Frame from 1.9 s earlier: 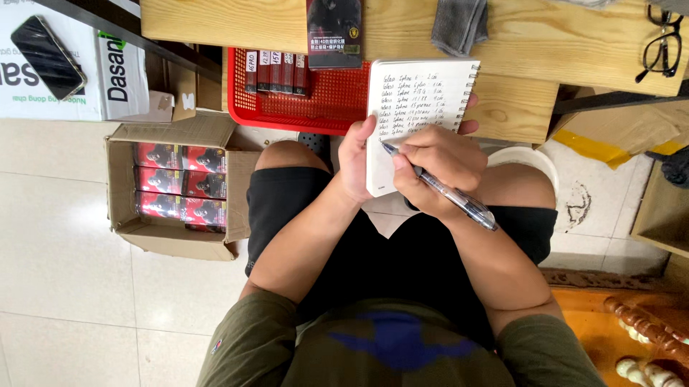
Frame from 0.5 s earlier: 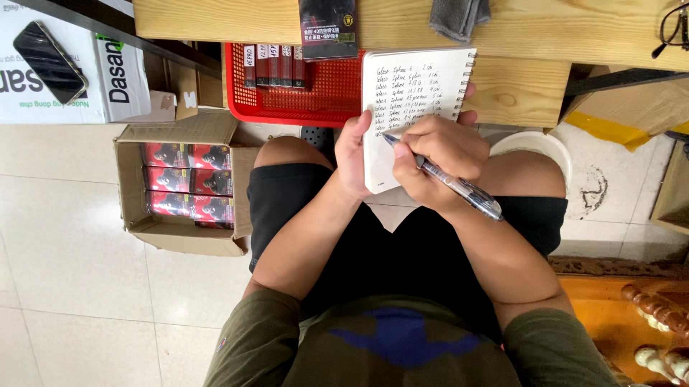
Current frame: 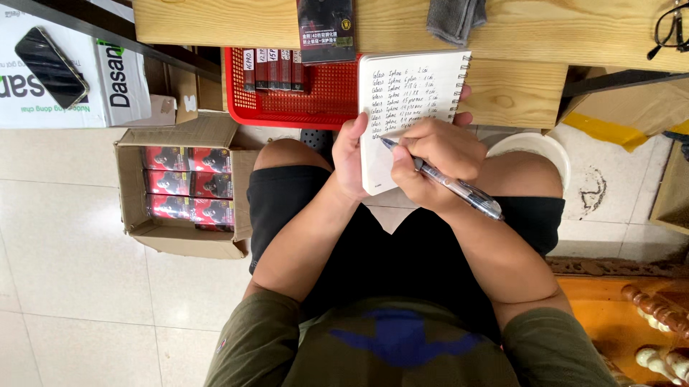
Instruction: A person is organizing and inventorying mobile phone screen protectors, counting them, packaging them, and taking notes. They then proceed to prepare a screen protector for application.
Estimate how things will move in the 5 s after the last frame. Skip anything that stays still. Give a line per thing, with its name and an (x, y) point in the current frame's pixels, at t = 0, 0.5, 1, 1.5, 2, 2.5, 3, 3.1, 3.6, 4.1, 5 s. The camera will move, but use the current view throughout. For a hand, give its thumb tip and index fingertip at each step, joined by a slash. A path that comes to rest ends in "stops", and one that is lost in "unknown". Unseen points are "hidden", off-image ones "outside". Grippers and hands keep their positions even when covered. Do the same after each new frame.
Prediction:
white spiral notebook: (407, 112) (404, 112) (427, 116) (414, 125) (410, 117) (407, 115) (408, 116) (408, 116) (408, 117) (410, 117) (435, 121)
clear pen with black grip: (442, 180) (439, 179) (472, 179) (466, 185) (449, 180) (451, 180) (454, 183) (453, 183) (454, 180) (455, 180) (525, 152)
left hand: (360, 115)/(439, 84) (357, 118)/(438, 82) (379, 107)/(430, 105) (369, 115)/(418, 116) (367, 106)/(431, 82) (361, 118)/(436, 84) (362, 120)/(439, 84) (362, 120)/(439, 84) (361, 118)/(439, 87) (363, 120)/(437, 87) (393, 106)/(431, 98)
right hand: (397, 144)/(404, 151) (396, 143)/(400, 148) (418, 145)/(434, 158) (409, 158)/(419, 159) (404, 145)/(415, 156) (409, 145)/(415, 152) (413, 147)/(418, 152) (410, 147)/(417, 153) (412, 146)/(423, 157) (414, 145)/(426, 155) (476, 126)/(488, 145)

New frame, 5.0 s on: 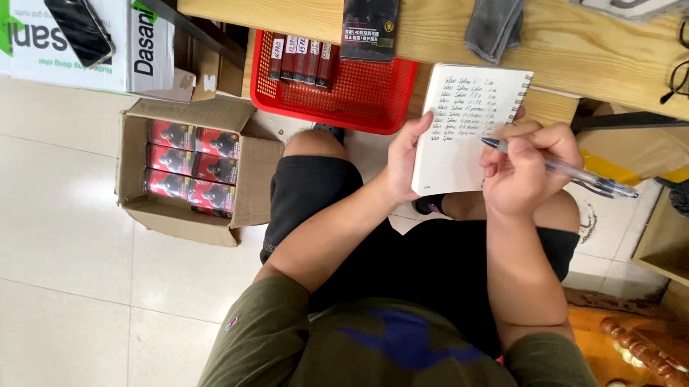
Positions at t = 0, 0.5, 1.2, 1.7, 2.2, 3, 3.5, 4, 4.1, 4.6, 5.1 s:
white spiral notebook: (469, 129) (449, 130) (446, 118) (443, 120) (441, 118) (439, 118) (447, 115) (433, 120) (433, 120) (444, 113) (437, 117)
clear pen with black grip: (560, 168) (527, 179) (495, 176) (493, 179) (496, 180) (498, 179) (505, 180) (502, 178) (502, 179) (500, 178) (508, 178)
left hand: (431, 109)/(469, 107) (417, 110)/(460, 109) (414, 89)/(471, 74) (407, 94)/(464, 78) (405, 93)/(460, 70) (402, 93)/(455, 72) (413, 88)/(471, 69) (386, 105)/(432, 91) (385, 105)/(432, 91) (409, 85)/(467, 73) (390, 104)/(437, 90)
right hand: (515, 137)/(523, 157) (478, 147)/(486, 162) (457, 135)/(465, 153) (454, 138)/(463, 157) (457, 138)/(465, 157) (460, 138)/(466, 157) (468, 138)/(473, 159) (464, 136)/(473, 156) (464, 136)/(471, 156) (463, 136)/(473, 159) (471, 132)/(479, 155)

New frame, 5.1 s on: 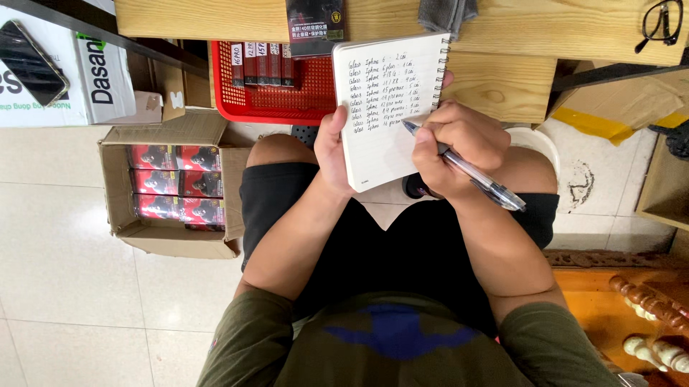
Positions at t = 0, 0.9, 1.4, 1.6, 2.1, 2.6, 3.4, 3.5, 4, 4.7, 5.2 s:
white spiral notebook: (389, 110) (391, 110) (390, 109) (390, 109) (381, 113) (380, 113) (379, 116) (379, 114) (378, 115) (382, 119) (406, 95)
clear pen with black grip: (464, 166) (465, 169) (464, 164) (464, 163) (469, 158) (468, 160) (467, 163) (468, 160) (467, 158) (516, 124) (453, 87)
left hand: (338, 105)/(383, 82) (339, 110)/(382, 83) (339, 108)/(416, 64) (338, 105)/(415, 63) (332, 108)/(413, 68) (330, 111)/(419, 65) (330, 113)/(416, 69) (330, 111)/(416, 67) (329, 113)/(415, 69) (342, 96)/(405, 54) (363, 58)/(400, 45)
right hand: (418, 125)/(433, 145) (424, 129)/(438, 148) (423, 126)/(431, 140) (423, 124)/(430, 141) (425, 123)/(431, 138) (425, 123)/(432, 140) (426, 123)/(436, 142) (427, 121)/(436, 140) (426, 119)/(431, 136) (484, 92)/(497, 104) (427, 88)/(428, 90)

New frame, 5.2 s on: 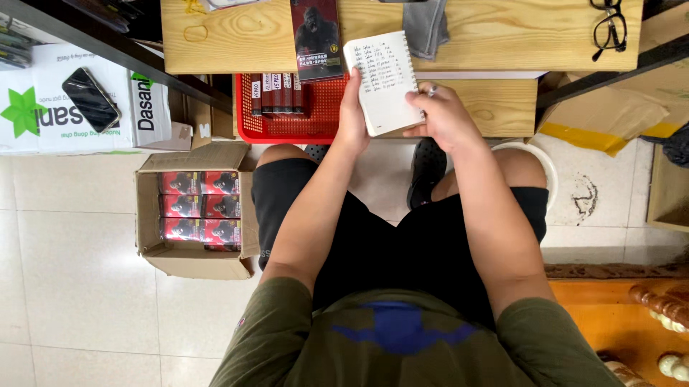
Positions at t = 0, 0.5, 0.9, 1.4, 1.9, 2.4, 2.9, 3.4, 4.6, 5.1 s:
white spiral notebook: (384, 84) (489, 33) (485, 36) (522, 44) (551, 93) (452, 22) stops
clear pen with black grip: (432, 91) (516, 39) (509, 27) hidden hidden hidden hidden hidden (462, 27) (462, 27)
red and black gorilla screen protector box: (317, 34) (319, 37) (320, 46) (364, 62) (206, 60) (166, 19) hidden hidden hidden hidden
red and black gorilla screen protector box: (298, 94) (298, 94) (298, 94) (298, 94) (298, 94) (298, 94) (298, 94) (298, 94) (272, 82) (287, 99)
left hand: (355, 72)/(386, 63) (319, 77)/(315, 80) (314, 74)/(315, 84) (371, 84)/(363, 77) (208, 77)/(197, 64) (160, 18)/(148, 17) unknown
right hand: (410, 94)/(412, 96) (510, 46)/(512, 38) (521, 31)/(522, 15) (537, 52)/(537, 36) (567, 95)/(566, 94) (522, 173)/(516, 173) (532, 190)/(526, 191) (531, 204)/(526, 196) (283, 109)/(281, 93) (309, 119)/(323, 94)

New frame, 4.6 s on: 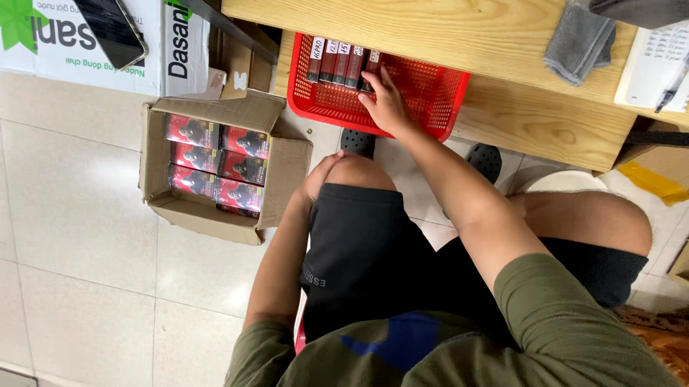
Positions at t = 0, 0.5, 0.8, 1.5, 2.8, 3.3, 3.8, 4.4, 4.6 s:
red and black gorilla screen protector box: (370, 71) (378, 92) (403, 105) (471, 157) (477, 108) (471, 98) (470, 118) (481, 113) (468, 106)
left hand: (344, 151)/(362, 158) (334, 173)/(335, 167) (333, 163)/(335, 161) (306, 146)/(307, 148) (474, 123)/(457, 28) (468, 127)/(456, 79) (461, 117)/(468, 79) (157, 83)/(93, 42) (158, 84)/(94, 35)
right hand: (360, 96)/(363, 75) (386, 112)/(407, 84) (408, 129)/(420, 104) (469, 196)/(482, 156) (445, 161)/(488, 106) (445, 155)/(492, 107) (458, 147)/(487, 105) (467, 143)/(493, 104) (457, 139)/(483, 101)

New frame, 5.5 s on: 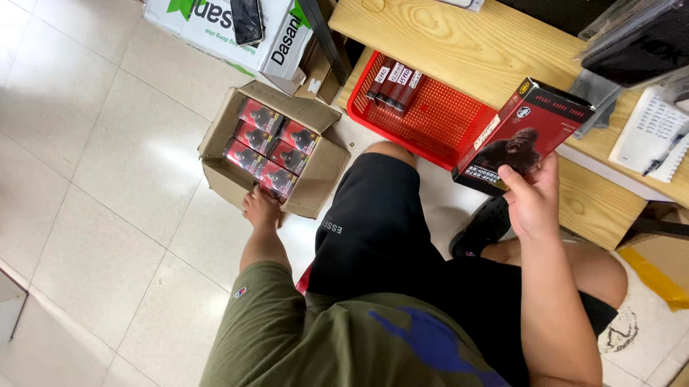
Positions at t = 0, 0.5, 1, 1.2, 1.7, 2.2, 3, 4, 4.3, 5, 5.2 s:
red and black gorilla screen protector box: (521, 140) (510, 137) (532, 114) (529, 113) (543, 142) (552, 150) (558, 141) (559, 142) (562, 143) (548, 144) (542, 135)
left hand: (272, 197)/(261, 184) (302, 147)/(295, 148) (567, 154)/(507, 72) (548, 145)/(517, 74) (528, 162)/(564, 119) (541, 182)/(561, 137) (525, 173)/(565, 103) (543, 153)/(560, 121) (545, 153)/(562, 121) (523, 164)/(572, 140) (508, 157)/(557, 112)
right hand: (499, 163)/(531, 142) (490, 161)/(524, 137) (515, 151)/(542, 136) (523, 160)/(549, 137) (563, 159)/(580, 140) (590, 156)/(618, 126) (576, 156)/(579, 180) (550, 153)/(561, 151) (551, 151)/(577, 143) (550, 157)/(548, 158) (577, 152)/(579, 156)

